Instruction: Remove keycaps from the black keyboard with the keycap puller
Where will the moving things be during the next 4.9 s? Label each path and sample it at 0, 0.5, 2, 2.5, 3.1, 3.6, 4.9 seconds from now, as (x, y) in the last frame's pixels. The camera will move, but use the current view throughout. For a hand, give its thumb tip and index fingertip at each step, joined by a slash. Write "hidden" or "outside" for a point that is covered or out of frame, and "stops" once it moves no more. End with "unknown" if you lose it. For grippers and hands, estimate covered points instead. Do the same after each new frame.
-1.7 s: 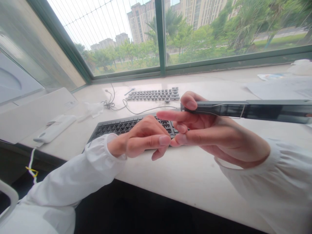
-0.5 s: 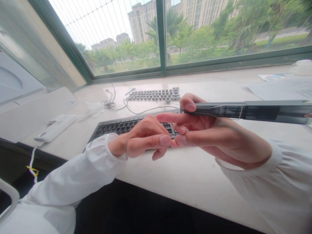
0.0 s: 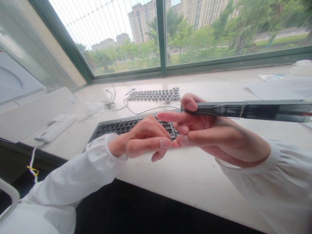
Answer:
dark keycap puller: (238, 110) (233, 111) stops
left hand: (173, 144)/(151, 162) (176, 154)/(152, 165) (176, 165)/(150, 158) (179, 163)/(153, 160) (179, 162)/(152, 161) stops
right hand: (179, 139)/(166, 118) (182, 147)/(182, 121) (184, 153)/(181, 124) (185, 151)/(177, 120) (185, 151)/(187, 120) (185, 152)/(186, 120) (184, 153)/(177, 129)

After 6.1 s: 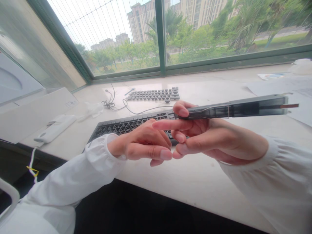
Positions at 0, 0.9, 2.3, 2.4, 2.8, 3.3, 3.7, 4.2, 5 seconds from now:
right hand: (180, 151)/(186, 121) (178, 148)/(184, 122) (178, 147)/(171, 123) (178, 148)/(171, 123) (177, 147)/(173, 121) (179, 149)/(189, 118) (179, 149)/(189, 117) (176, 146)/(177, 120) (177, 145)/(189, 114)

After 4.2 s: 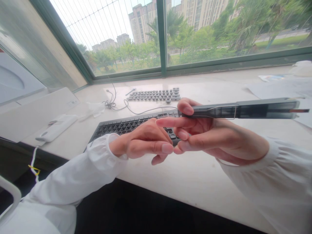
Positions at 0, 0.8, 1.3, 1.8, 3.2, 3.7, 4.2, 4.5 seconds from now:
right hand: (181, 146)/(181, 120) (181, 145)/(193, 115) (181, 147)/(173, 120) (179, 143)/(168, 119) (180, 145)/(185, 121) (180, 144)/(189, 119) (177, 145)/(171, 121) (178, 141)/(167, 121)

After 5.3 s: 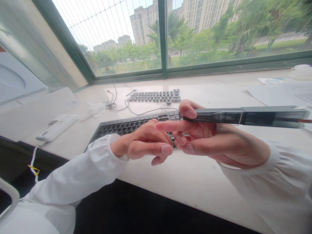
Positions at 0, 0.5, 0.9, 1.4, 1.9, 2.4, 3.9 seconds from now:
right hand: (179, 141)/(185, 121) (179, 145)/(179, 125) (178, 145)/(170, 125) (181, 150)/(181, 124) unknown

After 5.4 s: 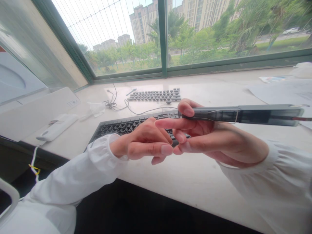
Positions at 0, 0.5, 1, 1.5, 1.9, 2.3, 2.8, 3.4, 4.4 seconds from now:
dark keycap puller: (235, 115) (233, 115) (231, 115) (230, 115) (230, 115) (233, 116) (232, 115) (232, 114) (232, 98)
left hand: (175, 152)/(152, 165) (176, 155)/(153, 166) (177, 160)/(159, 167) (179, 162)/(161, 166) (180, 164)/(166, 167) (180, 167)/(166, 167) (180, 166)/(157, 164) (179, 168)/(155, 163) (176, 160)/(207, 177)
right hand: (180, 146)/(183, 119) (182, 150)/(187, 123) (188, 161)/(181, 131) (189, 162)/(186, 128) (186, 161)/(182, 128) (192, 161)/(187, 132) (187, 160)/(178, 134) (184, 154)/(188, 123) (185, 100)/(196, 102)

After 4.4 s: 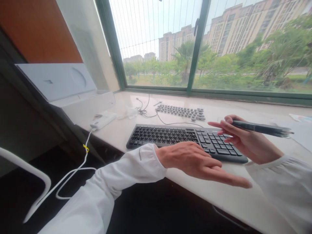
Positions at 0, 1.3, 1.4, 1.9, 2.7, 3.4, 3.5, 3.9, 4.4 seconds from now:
dark keycap puller: (259, 128) (197, 152) (174, 154) (145, 151) (143, 151) (142, 153) (143, 151) (143, 151) (139, 153)
left hand: (207, 165)/(233, 184) (116, 137)/(125, 136) (119, 134)/(127, 134) (121, 139)/(131, 137) (123, 140)/(132, 139) stops
right hand: (220, 122)/(227, 124) (177, 144)/(186, 140) (159, 143)/(164, 140) (138, 143)/(138, 139) (136, 141)/(138, 139) (137, 143)/(137, 140) (137, 143)/(137, 139) (142, 142)/(138, 139) (138, 144)/(135, 141)

